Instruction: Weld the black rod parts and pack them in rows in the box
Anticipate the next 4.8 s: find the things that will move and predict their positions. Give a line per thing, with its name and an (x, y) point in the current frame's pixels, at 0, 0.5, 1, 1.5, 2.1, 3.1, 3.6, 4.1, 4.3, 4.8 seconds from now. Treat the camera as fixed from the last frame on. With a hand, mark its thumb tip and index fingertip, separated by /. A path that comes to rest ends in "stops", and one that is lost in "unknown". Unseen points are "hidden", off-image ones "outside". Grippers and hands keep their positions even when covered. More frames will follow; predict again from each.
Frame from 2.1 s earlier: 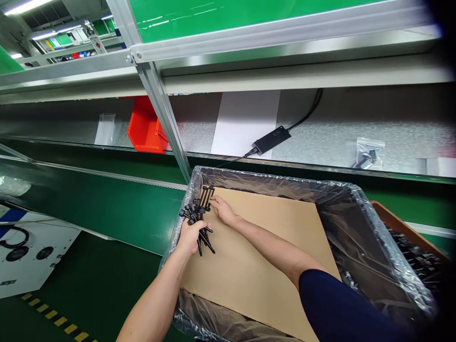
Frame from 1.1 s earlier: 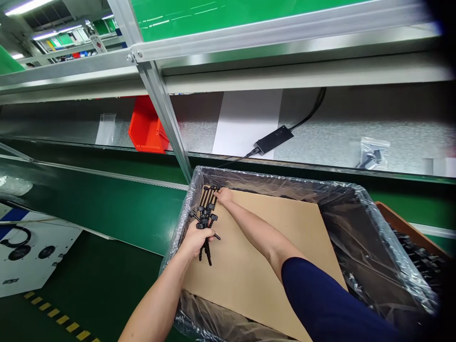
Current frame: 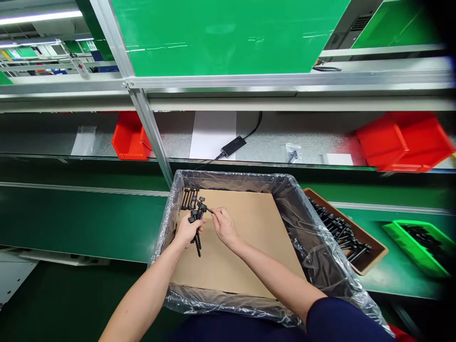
bunch of black rods: (197, 221) (180, 214) (181, 211) (184, 214) (182, 213) (186, 216) (185, 218) (186, 220) stops
black rod with knob: (207, 209) (207, 211) (202, 203) (198, 199) (198, 199) hidden hidden hidden hidden hidden
black rod with knob: hidden hidden hidden hidden hidden (213, 195) (207, 196) (201, 198) (201, 198) hidden
black rod with knob: hidden hidden hidden hidden hidden hidden hidden (202, 207) (209, 200) (202, 197)
left hand: (204, 221)/(201, 217) (186, 207)/(184, 206) (188, 208)/(185, 207) (190, 208)/(186, 209) (190, 207)/(186, 209) (193, 209)/(190, 210) stops
right hand: (214, 214)/(208, 210) (215, 205)/(212, 206) (200, 206)/(199, 205) (196, 200)/(196, 206) (203, 196)/(207, 196) (209, 196)/(209, 197) unknown

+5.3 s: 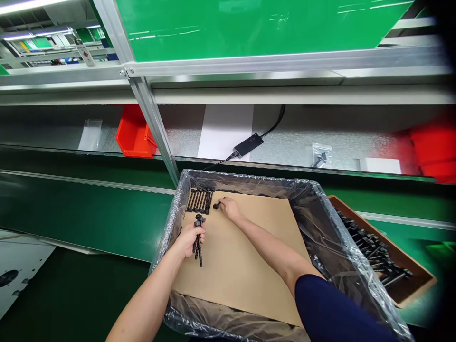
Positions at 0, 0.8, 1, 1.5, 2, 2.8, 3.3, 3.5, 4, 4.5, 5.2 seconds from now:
black rod with knob: hidden (205, 234) (217, 212) (216, 203) (216, 201) hidden hidden hidden hidden hidden hidden
black rod with knob: hidden hidden hidden hidden (208, 233) (218, 204) (217, 203) (217, 203) hidden hidden hidden
black rod with knob: hidden hidden hidden hidden hidden (202, 232) (218, 216) (223, 201) stops
left hand: (207, 228)/(206, 224) (208, 222)/(206, 223) (205, 221)/(202, 224) (205, 228)/(203, 225) (212, 228)/(208, 224) (205, 223)/(202, 222) (207, 223)/(204, 222) (204, 222)/(201, 221) (207, 225)/(204, 223) (202, 226)/(198, 221) (207, 237)/(198, 233)
right hand: (222, 202)/(218, 202) (204, 224)/(202, 227) (214, 205)/(218, 211) (213, 195)/(216, 196) (205, 229)/(205, 232) (217, 210)/(213, 209) (214, 212)/(217, 215) (221, 201)/(223, 202) (254, 200)/(258, 205) (377, 246)/(400, 257) (359, 242)/(382, 252)

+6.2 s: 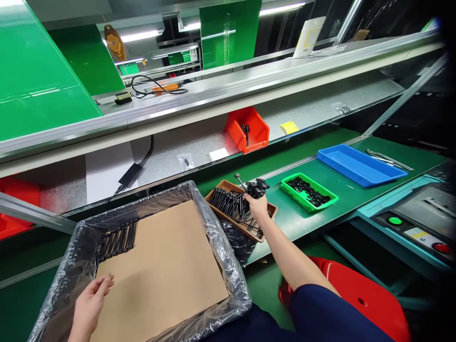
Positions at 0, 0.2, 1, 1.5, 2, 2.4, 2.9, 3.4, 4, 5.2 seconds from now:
bunch of black rods: (255, 190) (219, 202) (107, 280) (90, 273) (76, 274) (91, 270) (99, 268) (97, 267) (100, 269) (103, 269)
black rod with knob: hidden hidden hidden (135, 236) (139, 238) (123, 237) hidden hidden hidden hidden
black rod with knob: hidden hidden hidden hidden hidden hidden (109, 254) (141, 232) (124, 235) hidden
black rod with knob: hidden hidden hidden hidden hidden hidden hidden hidden (116, 258) (136, 234)
left hand: (114, 275)/(112, 275) (148, 251)/(149, 236) (113, 273)/(117, 264) (98, 264)/(101, 260) (86, 265)/(87, 261) (99, 263)/(102, 258) (104, 260)/(106, 255) (107, 259)/(108, 259) (111, 260)/(112, 255) (114, 260)/(116, 256)
right hand: (244, 194)/(249, 189) (208, 213)/(209, 204) (119, 272)/(116, 275) (135, 240)/(133, 243) (142, 242)/(139, 244) (117, 246)/(119, 250) (112, 250)/(120, 253) (141, 230)/(144, 227) (109, 258)/(117, 260) (124, 251)/(126, 255)

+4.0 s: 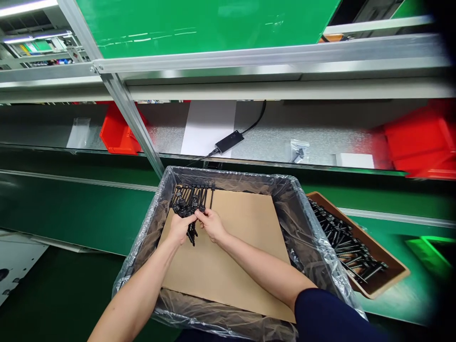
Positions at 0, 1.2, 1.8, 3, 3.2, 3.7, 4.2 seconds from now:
bunch of black rods: (186, 217) (187, 218) (188, 219) (190, 223) (191, 222) (192, 227) (194, 227)
black rod with knob: (200, 215) (209, 199) (209, 199) hidden hidden hidden hidden
black rod with knob: hidden (197, 222) (218, 201) (216, 200) hidden hidden hidden
black rod with knob: hidden hidden hidden hidden hidden (202, 233) (225, 201)
left hand: (198, 215)/(196, 210) (200, 216)/(198, 212) (200, 219)/(196, 220) (201, 221)/(198, 219) (201, 220)/(197, 218) (207, 225)/(204, 221) (204, 228)/(203, 219)
right hand: (196, 212)/(197, 215) (203, 211)/(200, 214) (215, 195)/(219, 197) (219, 206)/(215, 207) (218, 206)/(212, 204) (200, 225)/(200, 224) (220, 194)/(227, 197)

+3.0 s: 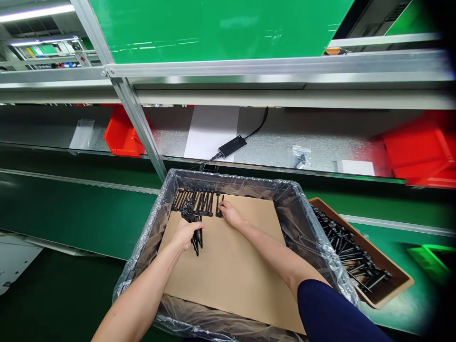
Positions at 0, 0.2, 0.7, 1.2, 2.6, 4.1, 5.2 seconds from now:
black rod with knob: hidden hidden (205, 237) (227, 205) (222, 203) hidden hidden
right hand: (221, 210)/(217, 211) (219, 210)/(213, 208) (203, 228)/(202, 228) (221, 197)/(228, 201) unknown

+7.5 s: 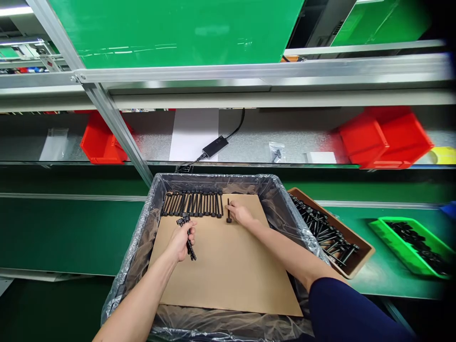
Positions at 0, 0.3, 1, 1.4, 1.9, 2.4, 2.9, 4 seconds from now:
black rod with knob: (229, 211) (224, 208) (223, 203) (223, 203) hidden hidden hidden hidden
black rod with knob: hidden hidden (198, 238) (212, 225) (225, 203) (225, 204) (225, 204) hidden
black rod with knob: hidden hidden hidden hidden hidden (202, 232) (230, 207) (227, 205)
black rod with knob: hidden hidden hidden hidden hidden hidden (193, 240) (235, 202)
left hand: (194, 220)/(195, 221) (198, 228)/(197, 225) (203, 230)/(197, 227) (205, 230)/(201, 227) (201, 229)/(198, 226) (205, 229)/(202, 228) (197, 227)/(200, 226) (202, 225)/(200, 224)
right hand: (230, 208)/(225, 207) (227, 208)/(220, 204) (199, 228)/(198, 230) (211, 212)/(212, 215) (223, 195)/(225, 198) (197, 225)/(199, 230) (234, 211)/(228, 210) (232, 199)/(233, 203)

